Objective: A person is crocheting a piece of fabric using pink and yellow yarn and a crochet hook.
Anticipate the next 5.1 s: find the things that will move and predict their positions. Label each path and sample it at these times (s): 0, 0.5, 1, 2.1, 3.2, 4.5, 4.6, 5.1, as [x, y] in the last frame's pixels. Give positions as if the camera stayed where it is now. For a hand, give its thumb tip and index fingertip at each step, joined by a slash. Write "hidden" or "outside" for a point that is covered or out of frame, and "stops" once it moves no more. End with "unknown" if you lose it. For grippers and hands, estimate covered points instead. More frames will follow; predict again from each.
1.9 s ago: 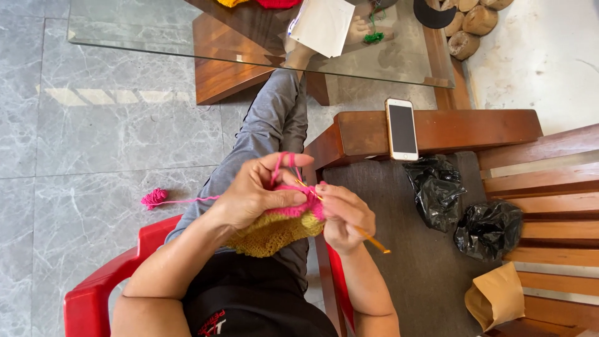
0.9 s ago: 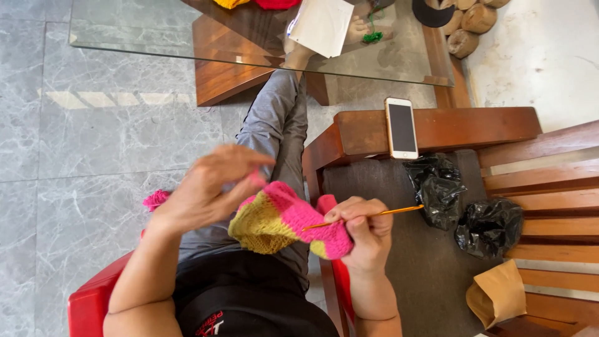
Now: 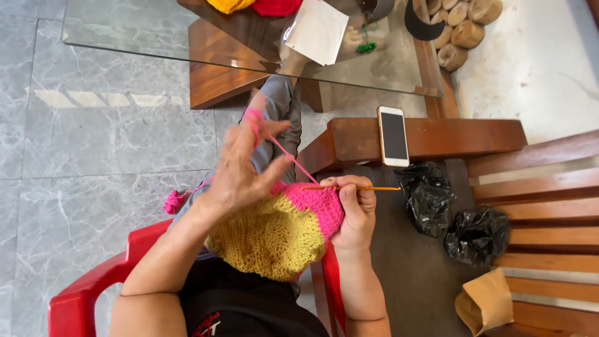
orange crochet hook: [351, 188] [347, 204] [333, 213] [346, 209] [363, 243] [367, 229] [365, 216] [366, 205]
left hand: [289, 158]/[258, 113] [315, 204]/[280, 122] [322, 206]/[295, 128] [319, 195]/[312, 133] [306, 209]/[321, 158] [291, 206]/[314, 168] [298, 205]/[315, 167] [313, 202]/[316, 155]
right hand: [348, 184]/[340, 182] [330, 198]/[328, 191] [324, 205]/[320, 200] [333, 209]/[337, 202] [357, 248]/[352, 235] [366, 227]/[358, 223] [368, 214]/[360, 212] [371, 207]/[362, 201]

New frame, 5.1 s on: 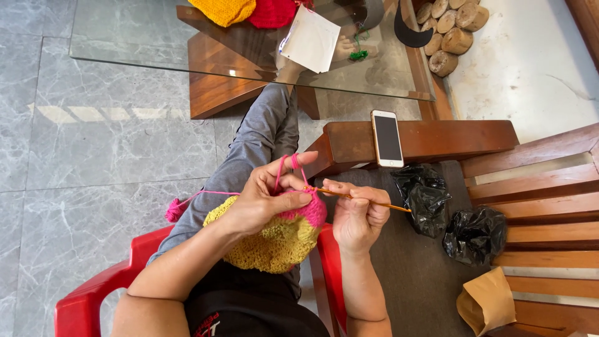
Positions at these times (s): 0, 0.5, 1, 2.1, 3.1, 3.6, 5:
orange crochet hook: [360, 199] [355, 202] [351, 185] [361, 191] [342, 198] [361, 203] [331, 218]
left hand: [309, 198]/[311, 153] [296, 204]/[312, 165] [279, 167]/[294, 177] [303, 202]/[307, 157] [314, 200]/[309, 178] [287, 171]/[282, 187] [320, 208]/[317, 160]
right hand: [365, 201]/[356, 195] [361, 203]/[351, 200] [359, 181]/[347, 184] [377, 189]/[365, 189] [352, 200]/[339, 195] [373, 202]/[357, 203] [318, 210]/[323, 205]

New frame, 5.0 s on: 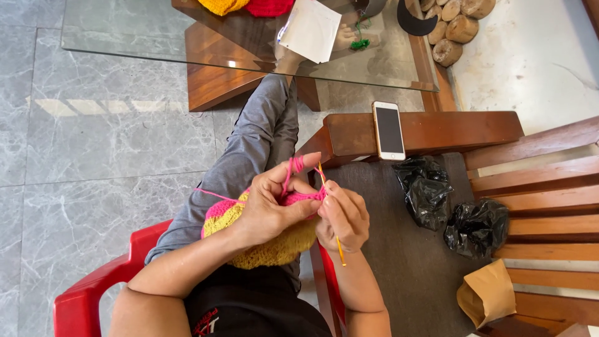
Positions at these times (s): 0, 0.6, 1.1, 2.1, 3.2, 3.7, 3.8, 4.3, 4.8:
pink and yellow crocheted fabric: [276, 239] [280, 228] [276, 234] [274, 236] [283, 233] [287, 228] stops
orange crochet hook: [331, 214] [359, 226] [368, 229] [361, 225] [353, 197] [361, 207] [367, 200] [369, 197] [356, 189]
left hand: [320, 204]/[317, 155] [300, 193]/[307, 166] [305, 199]/[308, 177] [301, 200]/[286, 185] [296, 207]/[320, 147] [317, 206]/[317, 141] [312, 203]/[314, 141] [310, 202]/[308, 139] [311, 200]/[311, 147]
right hand: [318, 207]/[323, 201] [359, 232]/[353, 217] [370, 233]/[361, 224] [364, 227]/[354, 219] [365, 195]/[351, 196] [368, 206]/[358, 200] [379, 202]/[365, 196] [374, 196]/[364, 193] [365, 187]/[358, 186]

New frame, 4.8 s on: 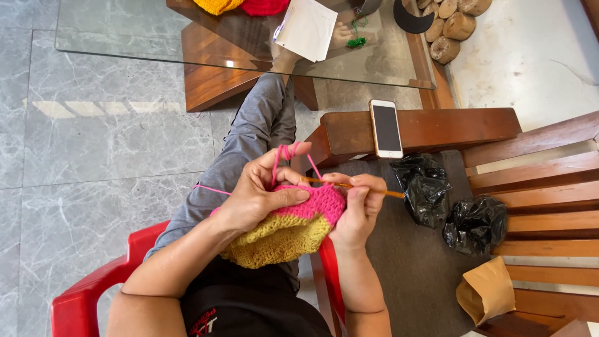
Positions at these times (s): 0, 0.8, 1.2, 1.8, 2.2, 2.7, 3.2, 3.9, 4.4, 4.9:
pink and yellow crocheted fabric: [283, 227] [278, 230] [280, 229] [283, 226] [290, 230] [309, 236] [285, 230] [285, 229] [281, 224] [276, 230]
orange crochet hook: [354, 187] [324, 197] [367, 215] [362, 202] [366, 205] [363, 215] [332, 201] [348, 207] [354, 225] [367, 231]
left hand: [308, 199]/[307, 146] [311, 194]/[304, 149] [302, 189]/[298, 168] [282, 164]/[279, 159] [286, 193]/[293, 120] [302, 240]/[306, 132] [321, 209]/[295, 127] [319, 204]/[311, 143] [306, 193]/[306, 147] [302, 204]/[316, 166]
right hand: [363, 186]/[356, 184] [312, 199]/[316, 201] [376, 223]/[363, 212] [372, 197]/[359, 199] [381, 203]/[366, 203] [374, 212]/[364, 211] [334, 208]/[335, 207] [344, 204]/[343, 200] [351, 229]/[352, 217] [370, 234]/[362, 225]

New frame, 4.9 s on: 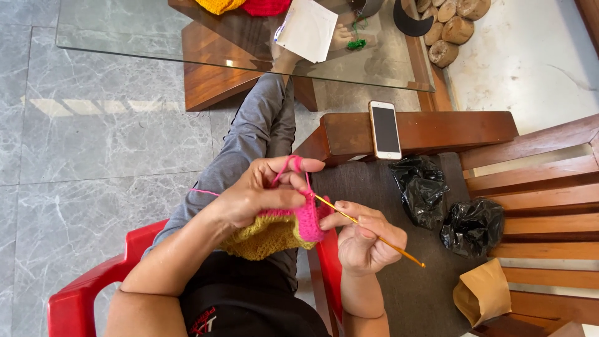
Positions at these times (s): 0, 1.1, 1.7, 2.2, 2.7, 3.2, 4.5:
pink and yellow crocheted fabric: [277, 227] [292, 220] [293, 221] [293, 222] [283, 217] [298, 219] [288, 221]
orange crochet hook: [368, 229] [373, 195] [359, 208] [372, 208] [359, 224] [361, 203] [351, 195]
left hand: [303, 202]/[317, 165] [272, 178]/[282, 183] [319, 213]/[305, 130] [310, 203]/[308, 139] [302, 195]/[299, 144] [315, 205]/[309, 140] [311, 201]/[316, 158]
right hand: [370, 233]/[363, 224] [387, 191]/[378, 192] [360, 206]/[349, 197] [379, 204]/[370, 203] [360, 232]/[353, 219] [367, 206]/[356, 197] [359, 198]/[345, 192]

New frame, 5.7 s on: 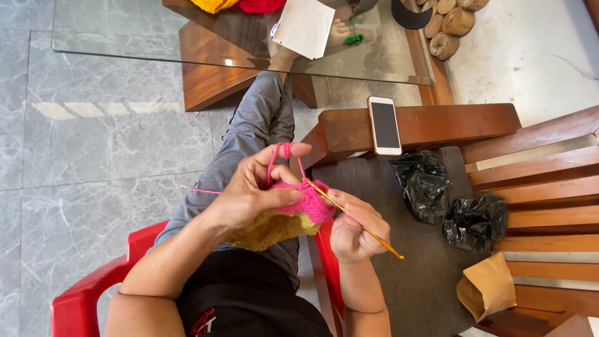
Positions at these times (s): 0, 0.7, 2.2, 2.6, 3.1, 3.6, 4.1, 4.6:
orange crochet hook: [356, 220] [365, 214] [338, 196] [355, 195] [314, 209] [359, 210] [353, 195] [330, 211]
left hand: [300, 197]/[302, 149] [289, 199]/[302, 169] [307, 206]/[306, 145] [300, 209]/[307, 162] [309, 193]/[302, 148] [300, 200]/[299, 178] [286, 172]/[286, 158] [319, 198]/[302, 137]
right hand: [355, 224]/[348, 212] [369, 216]/[358, 209] [336, 197]/[335, 194] [371, 195]/[361, 194] [306, 210]/[305, 208] [368, 209]/[357, 207] [367, 188]/[355, 191] [326, 210]/[327, 205]

